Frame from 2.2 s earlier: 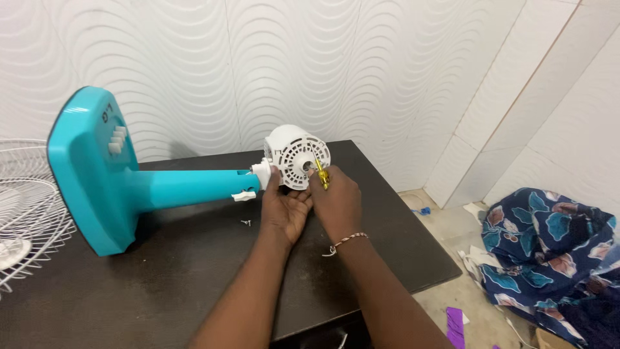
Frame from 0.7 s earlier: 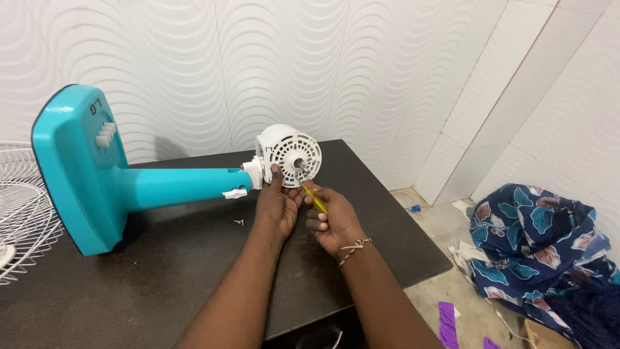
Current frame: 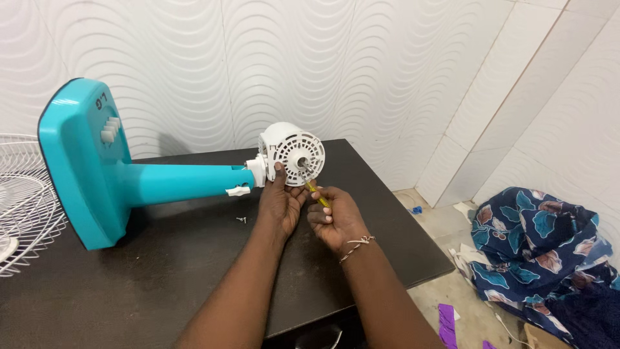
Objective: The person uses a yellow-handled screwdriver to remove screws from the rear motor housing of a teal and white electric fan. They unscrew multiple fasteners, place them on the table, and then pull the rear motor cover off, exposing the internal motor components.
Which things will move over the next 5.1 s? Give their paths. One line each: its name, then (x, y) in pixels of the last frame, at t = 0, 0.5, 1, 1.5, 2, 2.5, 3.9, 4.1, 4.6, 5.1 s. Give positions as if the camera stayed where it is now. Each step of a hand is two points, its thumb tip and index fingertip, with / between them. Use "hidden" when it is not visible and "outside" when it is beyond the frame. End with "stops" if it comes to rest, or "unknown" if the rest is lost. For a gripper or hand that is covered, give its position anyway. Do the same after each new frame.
yellow-handled screwdriver: (316, 192) (315, 189) (314, 185) (319, 183) (322, 178) (315, 178) (307, 178) (315, 175) (321, 178) (321, 178)
right hand: (319, 189)/(311, 188) (305, 191)/(310, 196) (316, 187)/(329, 182) (318, 187)/(319, 181) (322, 182)/(329, 170) (311, 180)/(312, 170) (307, 185)/(306, 169) (322, 182)/(324, 161) (316, 182)/(323, 167) (318, 180)/(325, 172)

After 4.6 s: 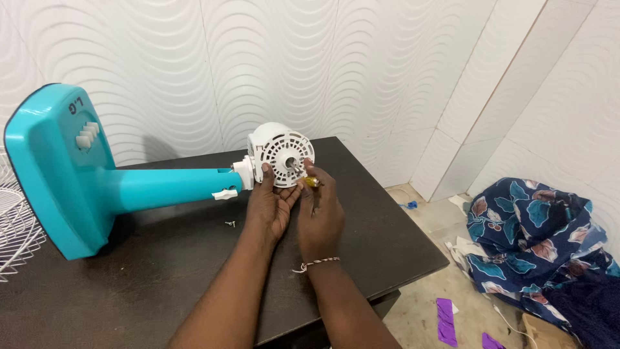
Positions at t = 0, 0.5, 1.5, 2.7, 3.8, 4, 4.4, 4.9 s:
yellow-handled screwdriver: (309, 180) (309, 180) (302, 179) hidden (307, 178) (306, 180) (303, 178) (321, 184)
right hand: (304, 185)/(310, 169) (306, 182)/(313, 173) (306, 183)/(303, 164) (289, 190)/(289, 170) (306, 185)/(315, 163) (302, 183)/(311, 162) (306, 187)/(305, 165) (304, 186)/(325, 172)

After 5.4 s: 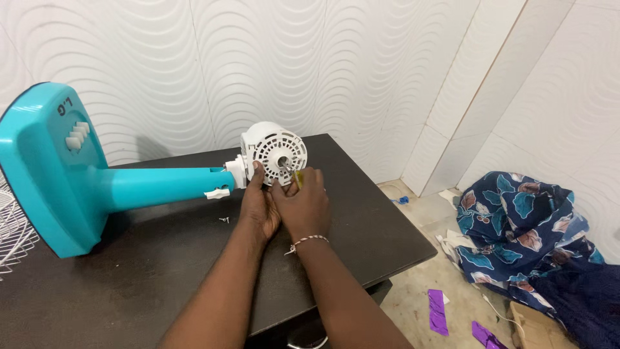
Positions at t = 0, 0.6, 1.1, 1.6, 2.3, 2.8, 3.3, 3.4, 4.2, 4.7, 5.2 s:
yellow-handled screwdriver: (298, 178) (293, 176) (295, 175) (292, 176) (280, 196) (212, 211) (214, 213) (217, 208) (338, 192) (326, 170) (320, 172)
left hand: (256, 162)/(278, 165) (259, 161)/(279, 163) (259, 159)/(280, 165) (258, 160)/(278, 162) (257, 158)/(289, 166) (263, 166)/(277, 167) (252, 171)/(276, 171) (250, 173)/(274, 161) (270, 159)/(282, 160) stops
right hand: (274, 186)/(295, 188) (282, 174)/(292, 175) (280, 176)/(296, 177) (282, 178)/(293, 172) (259, 191)/(271, 188) (231, 215)/(235, 209) (233, 215)/(238, 210) (220, 215)/(232, 208) (346, 169)/(336, 170) (319, 171)/(335, 167) (312, 175)/(324, 166)

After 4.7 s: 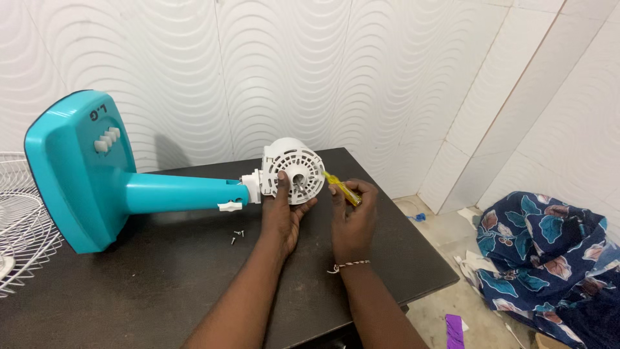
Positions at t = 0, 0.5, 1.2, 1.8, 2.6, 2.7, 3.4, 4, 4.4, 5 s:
yellow-handled screwdriver: (339, 186) (333, 189) (330, 188) (330, 188) (323, 192) (323, 192) (321, 196) (323, 192) (318, 191) (313, 194)
right hand: (332, 187)/(348, 184) (325, 191)/(337, 183) (323, 191)/(335, 183) (326, 190)/(338, 182) (324, 201)/(324, 179) (328, 203)/(323, 179) (321, 200)/(320, 180) (324, 199)/(325, 185) (314, 197)/(316, 184) (305, 200)/(309, 188)

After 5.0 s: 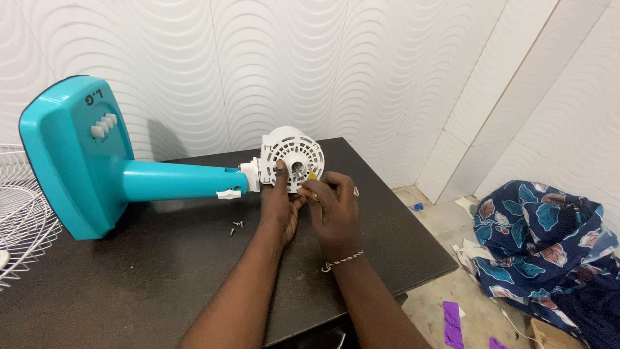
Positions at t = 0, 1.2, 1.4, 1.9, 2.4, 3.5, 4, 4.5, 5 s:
yellow-handled screwdriver: (313, 183) (318, 182) (328, 176) (327, 177) (324, 178) (316, 173) stops
right hand: (304, 190)/(308, 177) (314, 187)/(318, 179) (331, 183)/(336, 169) (328, 185)/(334, 168) (332, 190)/(327, 168) (320, 193)/(311, 175) (306, 192)/(302, 178) (304, 194)/(306, 179) (307, 192)/(303, 174)

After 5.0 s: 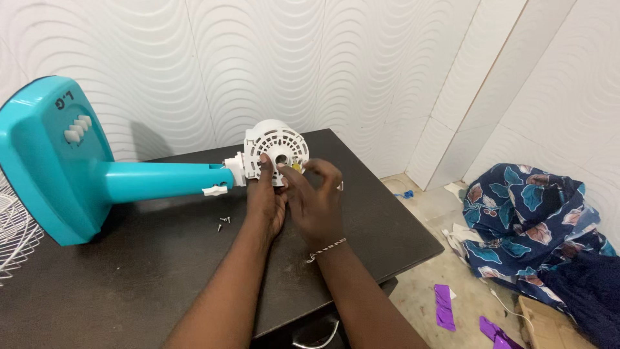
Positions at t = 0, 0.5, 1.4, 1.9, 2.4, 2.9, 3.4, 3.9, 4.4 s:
yellow-handled screwdriver: (296, 168) (299, 163) (328, 176) (307, 166) (300, 159) (328, 175) (328, 153) (317, 140) (317, 139)
left hand: (261, 155)/(273, 155) (262, 155)/(276, 158) (261, 156)/(274, 160) (262, 156)/(276, 156) (263, 156)/(278, 158) (276, 157)/(287, 164) stops
right hand: (292, 184)/(286, 166) (298, 180)/(301, 161) (321, 175)/(324, 156) (293, 167)/(302, 164) (293, 162)/(301, 157) (317, 166)/(324, 158) (334, 152)/(345, 129) (318, 137)/(325, 114) (316, 135)/(326, 113)

